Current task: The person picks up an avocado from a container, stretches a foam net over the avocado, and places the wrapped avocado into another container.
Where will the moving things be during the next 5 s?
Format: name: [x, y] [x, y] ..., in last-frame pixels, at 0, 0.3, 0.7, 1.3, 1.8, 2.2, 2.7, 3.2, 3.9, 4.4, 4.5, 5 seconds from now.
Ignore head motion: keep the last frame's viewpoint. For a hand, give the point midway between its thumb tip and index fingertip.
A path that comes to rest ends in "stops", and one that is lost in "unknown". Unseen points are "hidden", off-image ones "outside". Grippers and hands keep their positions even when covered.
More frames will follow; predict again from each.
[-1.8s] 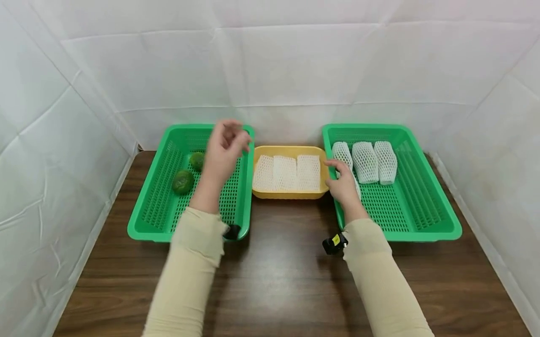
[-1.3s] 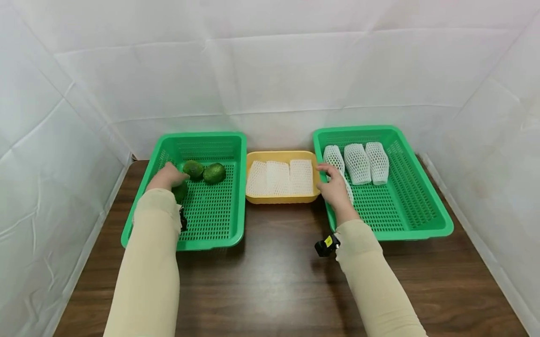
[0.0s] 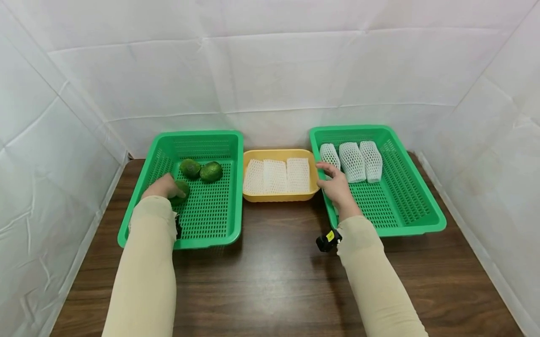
green avocado: [181, 190] [183, 186] [194, 158] [240, 172] [259, 181] [279, 197] [281, 200] [283, 206] [286, 216] stops
left hand: [184, 185] [187, 183] [199, 157] [243, 170] [261, 180] [280, 194] [282, 198] [284, 203] [287, 212] [287, 211] [287, 211] [280, 190]
right hand: [318, 172] [317, 173] [316, 171] [320, 178] [323, 182] stops

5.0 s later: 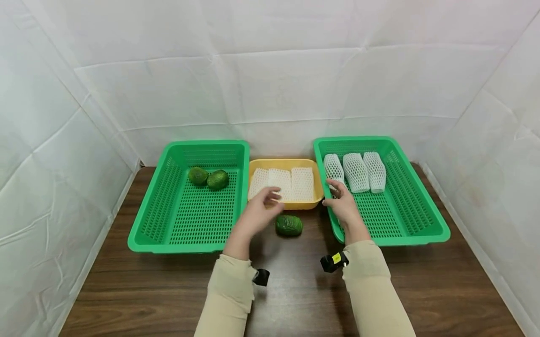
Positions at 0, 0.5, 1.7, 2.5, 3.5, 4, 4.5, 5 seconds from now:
green avocado: [289, 226] [289, 226] [289, 226] [289, 226] [289, 226] [289, 226] [284, 223] [291, 207]
white foam net sleeve: [303, 183] [298, 182] [294, 173] [260, 187] [268, 184] stops
left hand: [284, 197] [259, 188] [256, 187] [257, 186] [261, 184] [263, 186] stops
right hand: [326, 187] [299, 177] [296, 167] [267, 176] [279, 180] [283, 190] [282, 221] [286, 198]

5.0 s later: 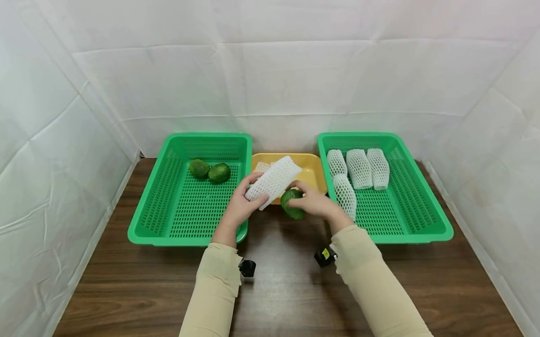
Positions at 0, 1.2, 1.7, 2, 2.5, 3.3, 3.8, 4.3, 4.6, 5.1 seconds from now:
green avocado: [294, 203] [310, 160] [299, 165] [294, 164] [274, 174] [265, 181] [263, 192] [263, 199] [263, 204] [268, 196]
white foam net sleeve: [273, 183] [274, 184] [274, 186] [275, 187] [273, 202] [265, 204] [264, 205] [264, 206] [264, 206] [268, 197]
left hand: [269, 183] [268, 185] [271, 185] [273, 186] [278, 193] [270, 184] [270, 186] [271, 186] [265, 181] [254, 173]
right hand: [289, 194] [319, 154] [305, 159] [298, 158] [278, 167] [272, 174] [268, 181] [261, 190] [268, 180] [273, 186]

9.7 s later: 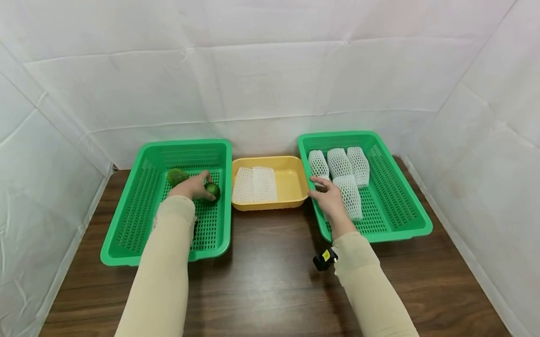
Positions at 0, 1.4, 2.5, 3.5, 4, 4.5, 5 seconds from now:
green avocado: [210, 192] [257, 177] [272, 198] [279, 221] stops
left hand: [218, 189] [263, 176] [276, 195] [283, 220] stops

